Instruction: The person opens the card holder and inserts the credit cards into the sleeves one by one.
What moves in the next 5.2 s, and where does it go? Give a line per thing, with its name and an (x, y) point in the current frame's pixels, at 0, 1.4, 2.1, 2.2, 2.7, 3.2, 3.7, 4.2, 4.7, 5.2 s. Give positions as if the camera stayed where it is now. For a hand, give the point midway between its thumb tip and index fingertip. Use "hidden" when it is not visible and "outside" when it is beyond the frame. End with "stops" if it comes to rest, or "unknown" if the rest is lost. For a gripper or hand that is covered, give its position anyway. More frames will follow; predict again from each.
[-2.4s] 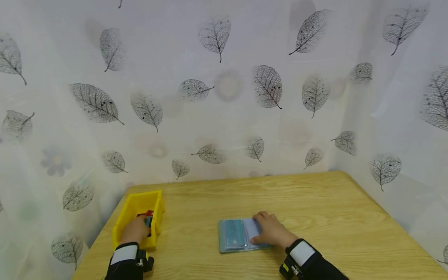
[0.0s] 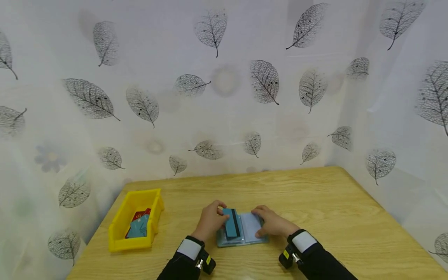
teal card with black stripe: (232, 223) (238, 226) (240, 227) (240, 227) (238, 229) (239, 225) (240, 227) (241, 227) (239, 226) (240, 231)
left hand: (227, 213) (234, 218) (236, 219) (237, 219) (234, 220) (236, 216) (238, 219) stops

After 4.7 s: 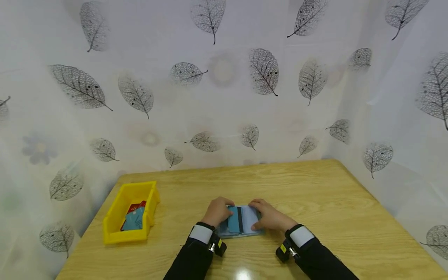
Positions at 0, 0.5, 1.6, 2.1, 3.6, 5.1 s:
teal card with black stripe: (235, 219) (236, 224) (245, 219) (247, 219) (245, 218) hidden
left hand: (233, 211) (235, 214) (238, 205) (246, 208) (226, 228) (175, 194)
right hand: (249, 217) (250, 217) (249, 217) (249, 217) (241, 213) (234, 230)

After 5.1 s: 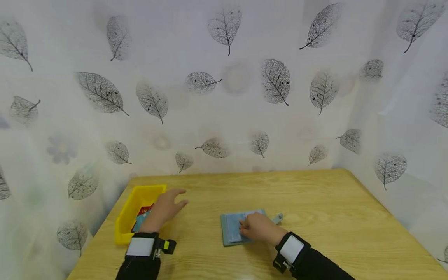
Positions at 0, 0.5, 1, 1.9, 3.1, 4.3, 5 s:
teal card with black stripe: hidden hidden (151, 217) (206, 197) (255, 219) (240, 226) (239, 225)
right hand: (244, 235) (244, 237) (245, 240) (238, 230) (260, 215) (242, 221) (243, 218)

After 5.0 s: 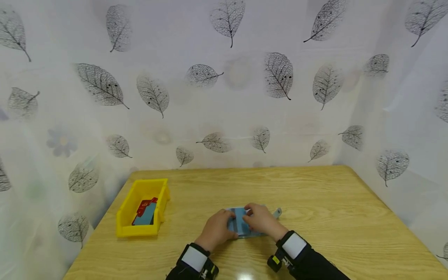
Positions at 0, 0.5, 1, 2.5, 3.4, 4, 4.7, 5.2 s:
teal card with black stripe: (146, 214) (146, 214) (146, 214) hidden (147, 197) (202, 202) (240, 218) (239, 220)
right hand: (243, 214) (245, 212) (242, 215) (266, 218) stops

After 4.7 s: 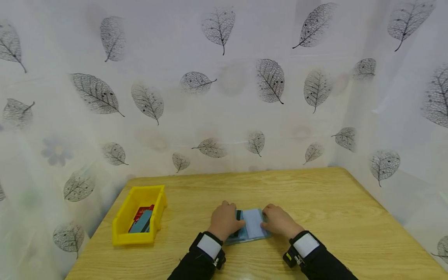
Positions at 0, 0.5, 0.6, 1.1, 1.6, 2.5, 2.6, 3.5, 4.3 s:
left hand: (238, 218) (239, 220) (239, 221) (240, 225) (245, 227) (241, 231) (243, 231) (240, 224) (239, 236)

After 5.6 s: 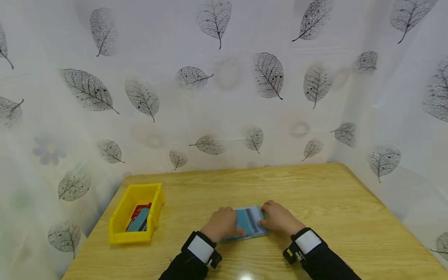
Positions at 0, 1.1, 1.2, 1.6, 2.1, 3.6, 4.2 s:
left hand: (240, 235) (245, 224) (233, 215) (153, 198) (142, 221) (141, 217) (142, 213)

